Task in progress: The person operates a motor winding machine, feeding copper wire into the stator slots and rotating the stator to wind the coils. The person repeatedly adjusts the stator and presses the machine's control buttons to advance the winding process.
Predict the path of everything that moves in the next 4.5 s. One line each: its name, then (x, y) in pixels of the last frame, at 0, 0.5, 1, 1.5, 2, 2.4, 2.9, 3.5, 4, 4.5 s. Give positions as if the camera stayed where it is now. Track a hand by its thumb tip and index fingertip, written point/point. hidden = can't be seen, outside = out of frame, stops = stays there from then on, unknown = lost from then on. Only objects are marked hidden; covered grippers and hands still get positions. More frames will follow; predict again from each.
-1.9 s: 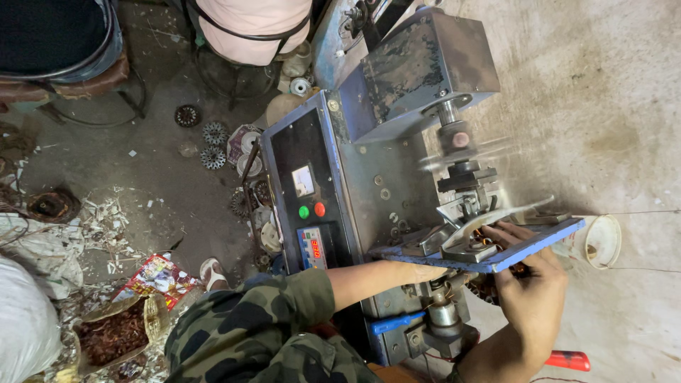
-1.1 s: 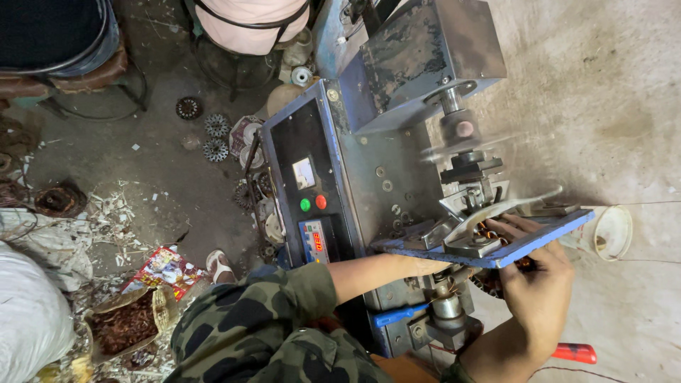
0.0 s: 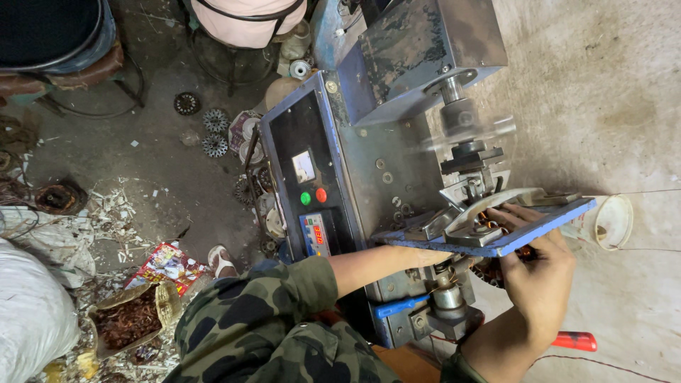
copper-wound stator with shaft: (497, 255) (498, 253) (500, 254) (498, 251) (496, 252) (497, 253) (498, 254) (499, 251) (491, 245) (486, 239)
left hand: (464, 224)/(478, 223) (454, 213)/(472, 213) (452, 216)/(472, 217) (454, 219)/(467, 220) (457, 226)/(474, 229) (441, 218)/(464, 216) (459, 226)/(474, 223) (446, 211)/(470, 209) (454, 227)/(464, 218) (452, 218)/(456, 201)
right hand: (503, 246)/(499, 211) (505, 245)/(502, 210) (509, 244)/(505, 212) (507, 244)/(503, 211) (507, 245)/(502, 211) (507, 243)/(505, 211) (507, 245)/(505, 211) (510, 243)/(508, 210) (508, 241)/(507, 212) (503, 242)/(514, 219)

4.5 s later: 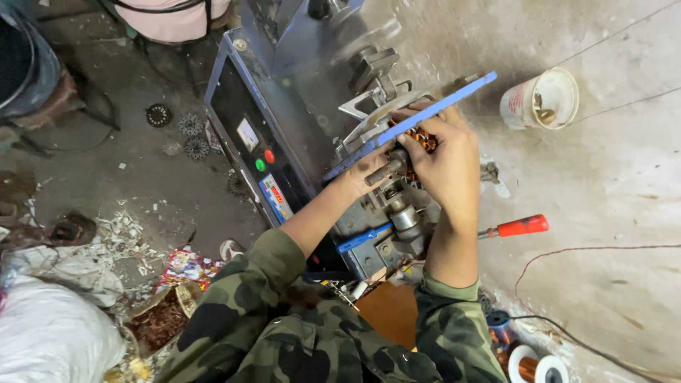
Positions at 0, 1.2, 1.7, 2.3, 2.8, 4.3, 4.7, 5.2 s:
left hand: (388, 145)/(399, 131) (387, 135)/(392, 128) (389, 140)/(397, 131) (372, 245)/(391, 240) outside/(371, 27) (350, 30)/(337, 30) (351, 177)/(355, 175) (402, 185)/(390, 147)
right hand: (402, 141)/(400, 111) (402, 143)/(400, 112) (400, 141)/(397, 110) (398, 141)/(399, 113) (398, 140)/(404, 115) (406, 141)/(414, 118) (407, 143)/(412, 121) (402, 144)/(406, 120)

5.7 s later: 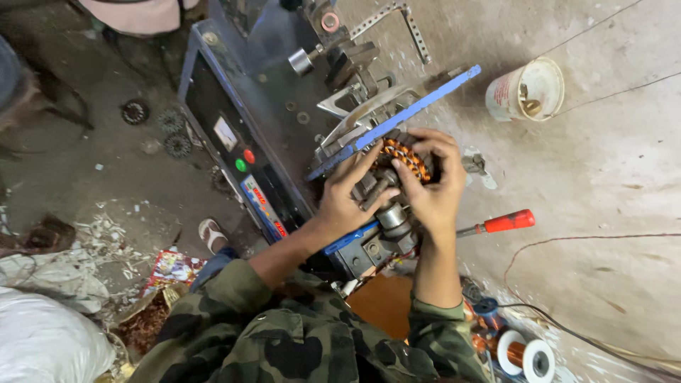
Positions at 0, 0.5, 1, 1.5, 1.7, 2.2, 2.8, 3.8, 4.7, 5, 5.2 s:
copper-wound stator with shaft: (400, 166) (401, 169) (399, 170) (398, 194) (396, 182) (385, 171) (389, 165) (380, 169) (383, 175) (385, 169) (376, 160)
left hand: (393, 195)/(377, 144) (392, 189)/(388, 147) (380, 195)/(388, 150) (394, 198)/(409, 159) (376, 161)/(400, 157) (339, 167)/(365, 136) (353, 159)/(375, 142) (253, 218)/(244, 190) (448, 304)/(436, 283) (395, 285)/(404, 260) (369, 293)/(384, 263)
right hand: (394, 161)/(420, 145) (397, 165)/(432, 132) (398, 160)/(406, 151) (405, 191)/(414, 179) (392, 162)/(396, 148) (372, 147)/(373, 126) (379, 140)/(369, 122) (384, 147)/(380, 123) (387, 151)/(392, 140) (390, 143)/(397, 136) (377, 135)/(397, 133)

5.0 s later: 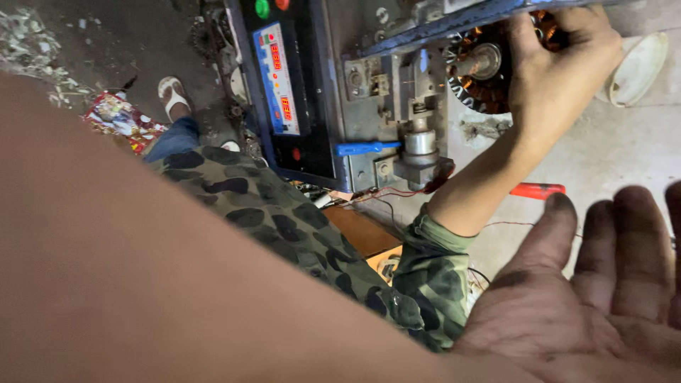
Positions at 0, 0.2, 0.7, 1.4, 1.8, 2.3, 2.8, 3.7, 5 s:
copper-wound stator with shaft: (492, 64) (491, 45) (522, 51) (497, 57) (499, 63) (508, 62) (495, 61) (507, 61) (506, 60)
left hand: (490, 197)/(548, 166) (468, 194)/(547, 158) (423, 68)/(435, 52) (461, 42)/(461, 32) (436, 55)/(459, 35) (427, 61)/(469, 38) (461, 35)/(464, 32) (465, 36)/(473, 22) (458, 42)/(468, 28)
right hand: (523, 29)/(543, 21) (520, 7)/(545, 17) (550, 2)/outside (562, 3)/outside (567, 7)/outside (569, 12)/outside (565, 13)/outside (567, 11)/outside (571, 10)/outside

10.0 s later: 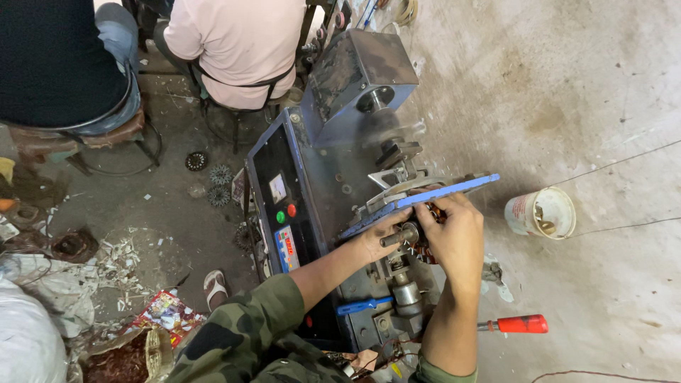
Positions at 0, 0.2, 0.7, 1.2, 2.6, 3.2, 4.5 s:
left hand: (407, 212)/(408, 205) (408, 215)/(414, 211) (407, 211)/(409, 207) (382, 234)/(414, 217) (367, 243)/(395, 235) (333, 153)/(339, 148) (399, 264)/(386, 218)

